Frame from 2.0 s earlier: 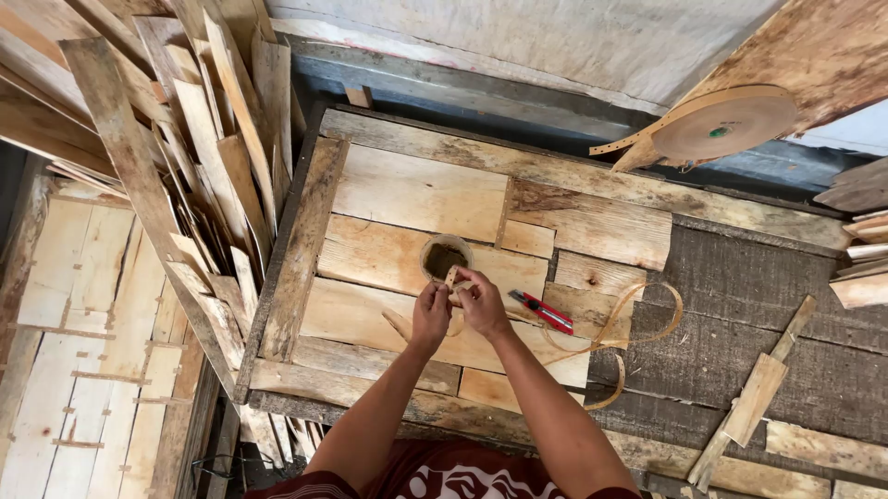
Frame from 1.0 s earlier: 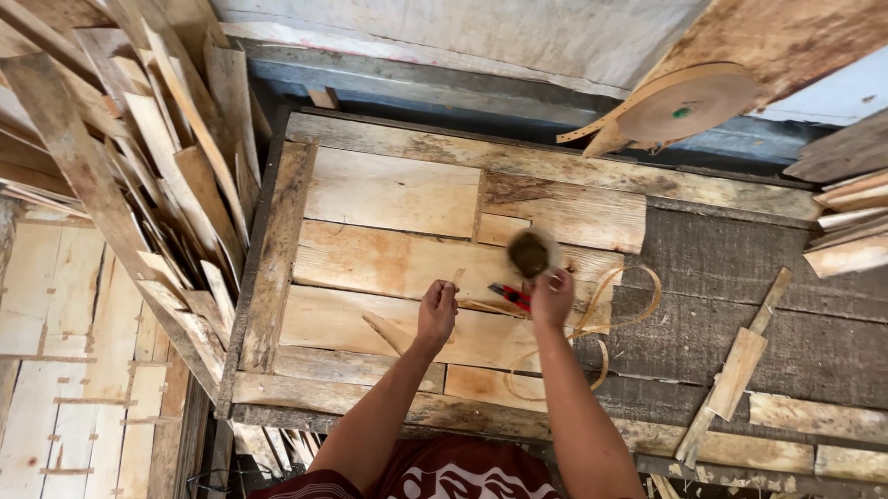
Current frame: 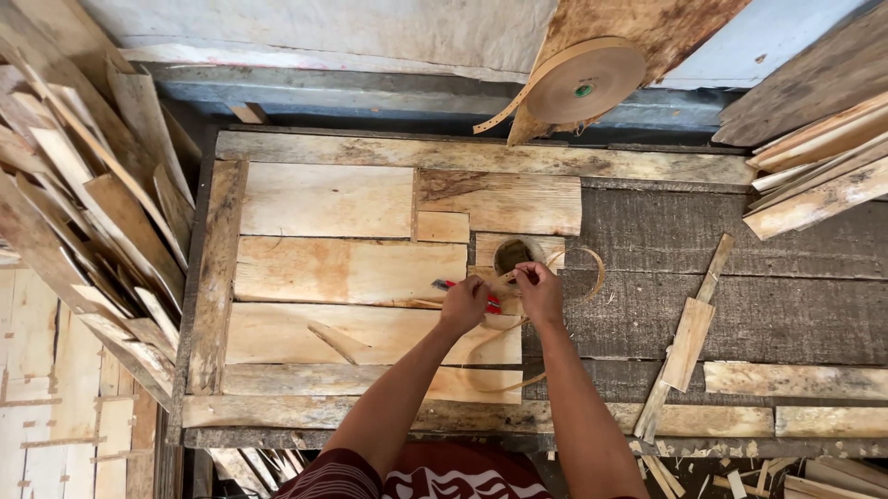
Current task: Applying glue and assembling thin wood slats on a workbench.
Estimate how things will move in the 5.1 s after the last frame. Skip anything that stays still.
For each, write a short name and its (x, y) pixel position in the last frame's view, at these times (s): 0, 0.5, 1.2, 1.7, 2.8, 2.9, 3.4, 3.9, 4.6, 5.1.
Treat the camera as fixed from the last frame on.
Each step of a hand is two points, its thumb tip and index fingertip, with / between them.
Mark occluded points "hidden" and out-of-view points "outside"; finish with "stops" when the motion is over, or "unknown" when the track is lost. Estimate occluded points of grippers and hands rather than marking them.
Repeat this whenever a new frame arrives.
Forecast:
short strip of brown paper tape: (499, 280) (511, 261) (497, 271) (498, 273) (416, 276) (415, 274) (410, 266) stops
left hand: (489, 283)/(485, 291) (501, 267)/(489, 278) (499, 278)/(485, 288) (486, 283)/(474, 300) (397, 255)/(392, 237) (399, 249)/(395, 226) (402, 245)/(401, 218) (416, 263)/(399, 220) (403, 252)/(402, 222) (404, 252)/(403, 222)
right hand: (516, 270)/(517, 268) (507, 264)/(555, 244) (507, 261)/(547, 253) (537, 250)/(540, 249) (430, 268)/(433, 263) (428, 265)/(432, 262) (423, 251)/(427, 249) (425, 252)/(429, 248) (429, 250)/(431, 249) (415, 240)/(420, 240)

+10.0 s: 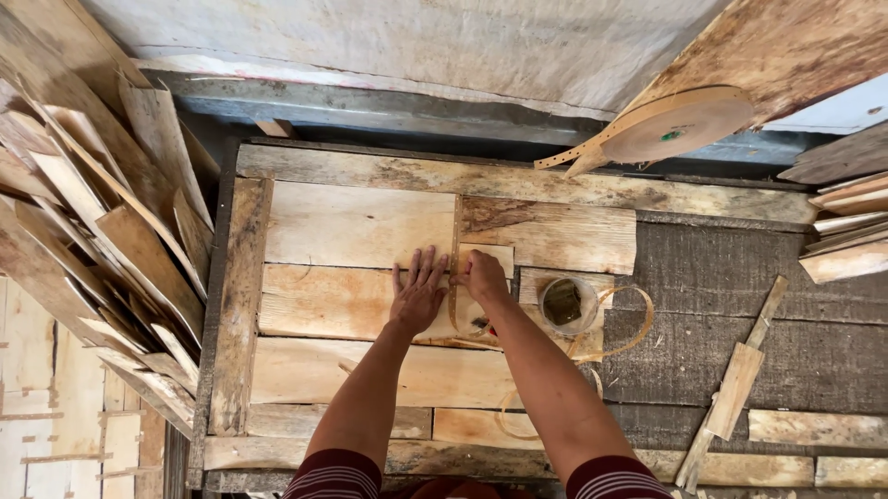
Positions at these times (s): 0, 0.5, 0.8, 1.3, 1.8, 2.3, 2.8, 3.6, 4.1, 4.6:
short strip of brown paper tape: (452, 305) (452, 306) (451, 306) (453, 299) (450, 300) (451, 300) (452, 291) (440, 296) (438, 297) (448, 333)
left hand: (444, 290)/(443, 255) (445, 290)/(444, 255) (445, 290)/(443, 255) (450, 297)/(438, 300) (453, 309)/(444, 316) (453, 309)/(446, 316) (460, 311)/(454, 306) (442, 306)/(438, 308) stops

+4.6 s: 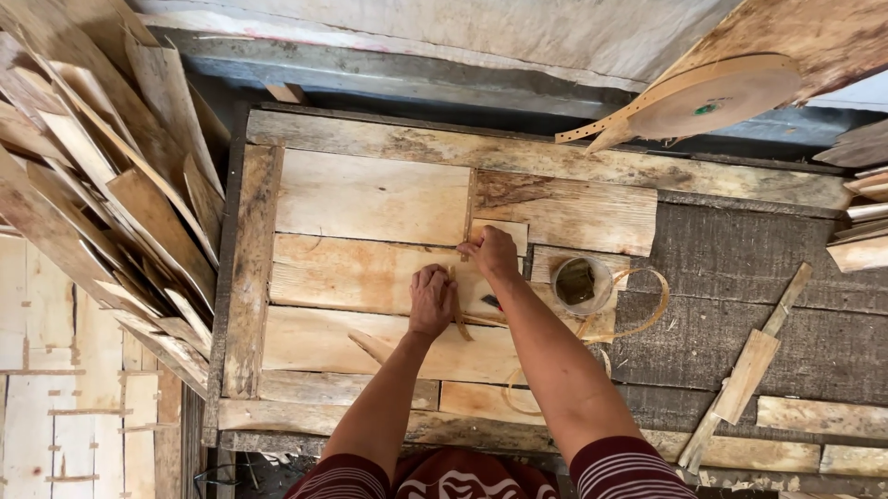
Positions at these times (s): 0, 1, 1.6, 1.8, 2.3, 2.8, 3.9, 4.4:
small plastic cup with dark sponge: (581, 284) (581, 284) (581, 284) (581, 284) (588, 288) (576, 286) (687, 351) (687, 351)
short strip of brown paper tape: (457, 308) (425, 255) (422, 263) (443, 273) (442, 283) (462, 306) (504, 310) (520, 358)
long looped strip of brown paper tape: (610, 335) (610, 335) (610, 335) (610, 335) (610, 335) (610, 335) (589, 343) (608, 333)
left hand: (454, 285)/(450, 279) (426, 265)/(423, 256) (426, 270)/(388, 240) (415, 264)/(411, 250) (413, 280)/(415, 275) (442, 314)/(438, 314) (507, 353)/(506, 346) (524, 370)/(518, 367)
right hand: (455, 248)/(481, 249) (470, 267)/(475, 251) (505, 276)/(514, 256) (511, 287)/(521, 267) (590, 303)/(610, 292) (592, 307)/(607, 297) (542, 347)/(540, 338) (564, 332)/(572, 329)

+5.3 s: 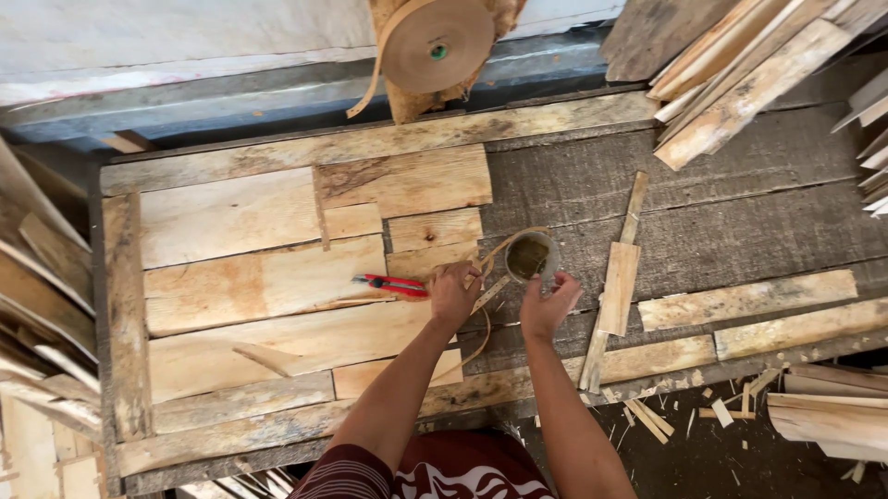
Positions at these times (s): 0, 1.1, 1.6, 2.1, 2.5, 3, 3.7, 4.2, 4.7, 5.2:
small plastic cup with dark sponge: (530, 258) (520, 230) stops
red utility knife: (393, 284) (393, 284) (393, 284) (393, 284) (393, 284) (393, 284) (387, 292) (425, 261) (431, 258) (434, 255)
long looped strip of brown paper tape: (483, 263) (485, 262) (519, 286) (495, 298) (530, 301) (516, 305) (505, 307) stops
left hand: (480, 281)/(476, 277) (480, 262)/(479, 256) (529, 337)/(518, 301) (488, 308)/(478, 296) (474, 306)/(465, 295) (448, 305)/(439, 292) (323, 276)/(293, 259) (381, 265)/(382, 237) (381, 266)/(382, 234) (381, 268)/(389, 235)
right hand: (536, 275)/(555, 272) (565, 276)/(580, 274) (530, 254)/(544, 250) (497, 266)/(503, 260) (476, 302)/(479, 296) (447, 279)/(451, 270) (388, 302)/(382, 280) (415, 266)/(425, 247) (420, 261)/(430, 248) (421, 257)/(432, 245)

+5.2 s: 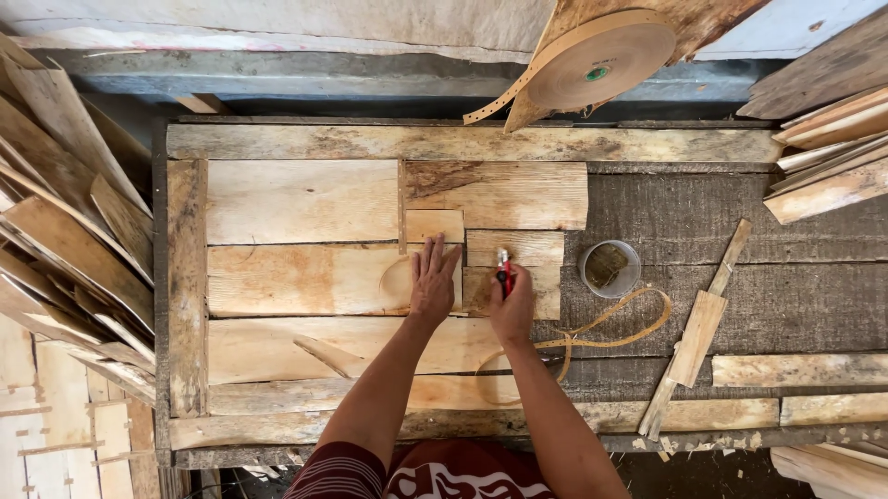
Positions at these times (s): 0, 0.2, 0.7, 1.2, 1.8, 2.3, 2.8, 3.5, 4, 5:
red utility knife: (505, 274) (537, 267) (546, 261) (545, 260) (477, 262) (474, 258) (473, 259) (467, 249) stops
left hand: (445, 277)/(460, 244) (443, 277)/(459, 245) (444, 276)/(463, 245) (446, 274)/(456, 242) (451, 273)/(450, 236) (451, 272)/(451, 236) (451, 272)/(453, 235) (465, 270)/(455, 235) (468, 271)/(455, 235) (460, 272)/(455, 236)
right hand: (495, 277)/(509, 266) (527, 268)/(545, 261) (535, 259)/(556, 252) (536, 259)/(555, 252) (475, 275)/(483, 249) (473, 275)/(480, 244) (472, 277)/(478, 246) (466, 273)/(476, 240) stops

